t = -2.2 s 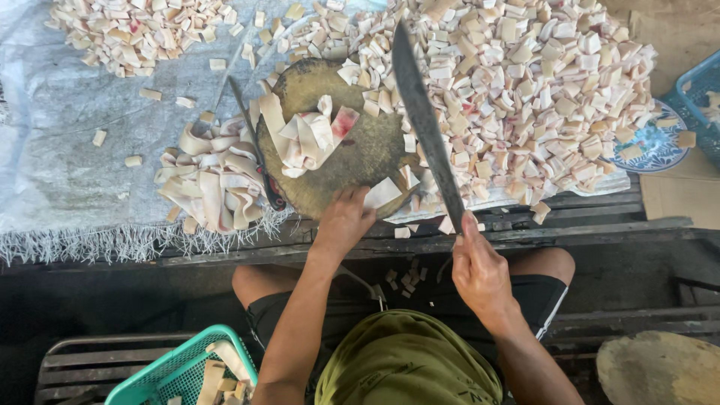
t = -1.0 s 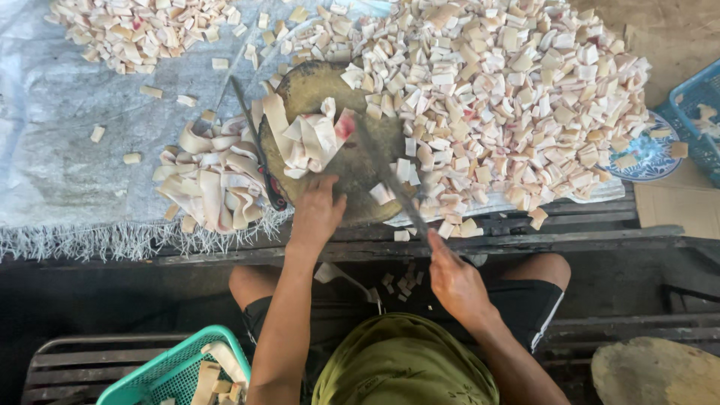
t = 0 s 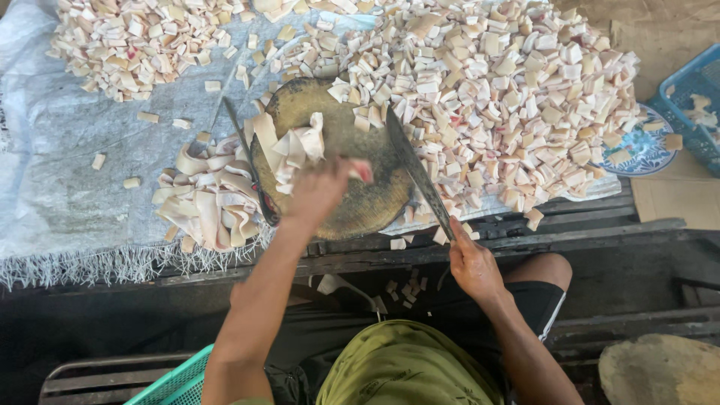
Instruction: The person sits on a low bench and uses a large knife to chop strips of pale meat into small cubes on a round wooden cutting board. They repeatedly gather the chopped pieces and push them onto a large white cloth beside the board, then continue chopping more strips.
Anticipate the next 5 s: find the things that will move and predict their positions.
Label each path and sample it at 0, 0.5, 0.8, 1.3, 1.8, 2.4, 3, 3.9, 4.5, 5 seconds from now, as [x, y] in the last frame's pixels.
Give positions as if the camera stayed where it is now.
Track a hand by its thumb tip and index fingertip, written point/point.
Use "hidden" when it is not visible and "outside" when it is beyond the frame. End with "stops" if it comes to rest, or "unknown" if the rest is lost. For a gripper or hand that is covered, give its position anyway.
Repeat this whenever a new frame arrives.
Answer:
large knife: [420, 177] [466, 123] [382, 185] [385, 182] [402, 199] [396, 150] [366, 198] [397, 215] [421, 160] [419, 145]
meat strip with red patch: [359, 171] [368, 189] [369, 197] [375, 199] [361, 212] [364, 210] [359, 211] hidden hidden hidden
flat pale meat strip: hidden hidden hidden hidden hidden hidden hidden hidden [287, 123] [384, 193]
left hand: [331, 173]/[337, 163] [348, 213]/[355, 197] [351, 214]/[361, 201] [363, 213]/[366, 195] [343, 237]/[342, 221] [341, 235]/[351, 221] [344, 229]/[353, 220] [308, 170]/[291, 156] [298, 136]/[300, 124] [344, 224]/[357, 205]
right hand: [454, 247]/[456, 215] [483, 234]/[499, 205] [430, 255]/[428, 223] [436, 258]/[433, 225] [437, 262]/[434, 227] [434, 261]/[436, 230] [417, 272]/[412, 239] [436, 277]/[433, 244] [455, 238]/[457, 207] [454, 249]/[461, 220]

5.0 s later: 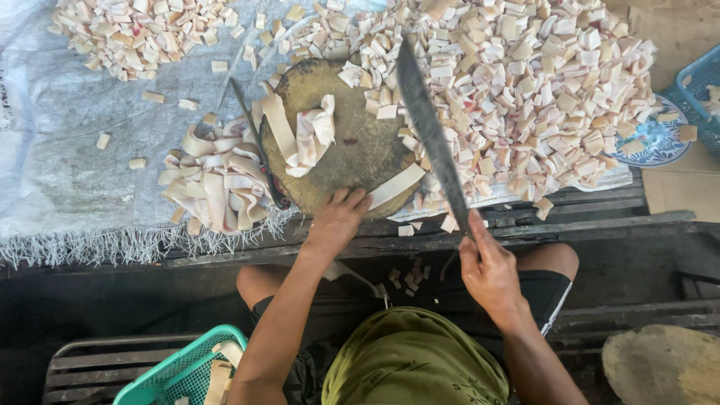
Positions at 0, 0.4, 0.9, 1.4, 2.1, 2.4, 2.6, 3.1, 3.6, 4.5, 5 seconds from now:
large knife: [433, 137] [425, 155] [419, 147] [390, 169] [395, 179] [406, 204] [420, 157] [420, 154] [453, 131] [476, 108] [441, 125]
flat pale meat strip: [395, 186] [386, 193] [379, 197] [379, 199] [376, 202] hidden hidden hidden hidden hidden hidden
long white meat strip: [308, 137] [308, 137] [308, 137] [308, 137] [308, 137] [308, 137] [310, 126] [304, 103] [257, 107] [385, 181] [364, 185]
tan meat strip: [280, 126] [280, 126] [280, 126] [280, 126] [280, 126] [280, 126] [280, 126] [280, 126] [289, 92] [313, 144] [313, 144]
twisted pinkish meat strip: [325, 119] [325, 119] [325, 119] [325, 119] [325, 119] [325, 119] [325, 119] [325, 119] [314, 106] [318, 111] [318, 111]
left hand: [354, 217]/[368, 197] [346, 222]/[357, 205] [345, 222]/[354, 209] [352, 219]/[361, 209] [333, 200]/[337, 188] [307, 170]/[304, 161] [335, 152]/[328, 141] [327, 131]/[318, 114] [289, 112]/[285, 109] [382, 195]/[377, 171] [332, 202]/[334, 177]
right hand: [467, 242]/[475, 213] [459, 243]/[462, 209] [453, 251]/[455, 220] [436, 258]/[436, 227] [440, 274]/[439, 239] [444, 265]/[442, 231] [459, 233]/[458, 203] [457, 228]/[457, 197] [472, 222]/[477, 190] [480, 243]/[496, 217] [464, 244]/[476, 212]

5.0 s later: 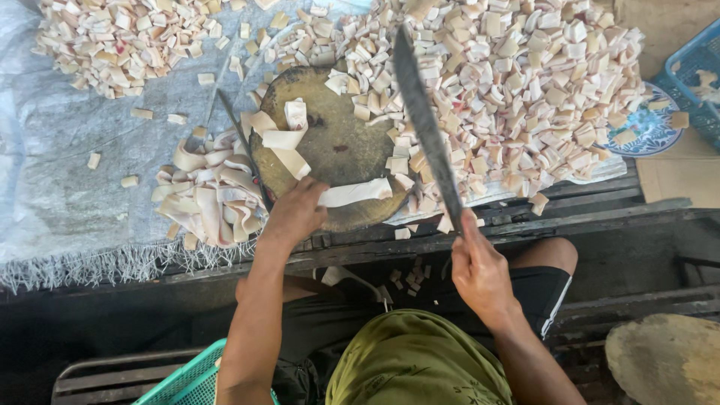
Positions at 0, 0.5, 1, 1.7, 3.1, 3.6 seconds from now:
large knife: [428, 129] [416, 138] [413, 126] [374, 165] [380, 188] [393, 228]
tan meat strip: [288, 156] [288, 156] [288, 156] [288, 156] [277, 154] [309, 185]
left hand: [323, 211]/[325, 186] [320, 219]/[331, 196] [319, 216]/[336, 204] [327, 217]/[343, 202] [327, 192]/[327, 177] [308, 194]/[306, 175]
right hand: [457, 248]/[466, 215] [450, 248]/[459, 214] [447, 247]/[452, 213] [427, 253]/[423, 215] [434, 274]/[431, 235] [442, 300]/[436, 260]

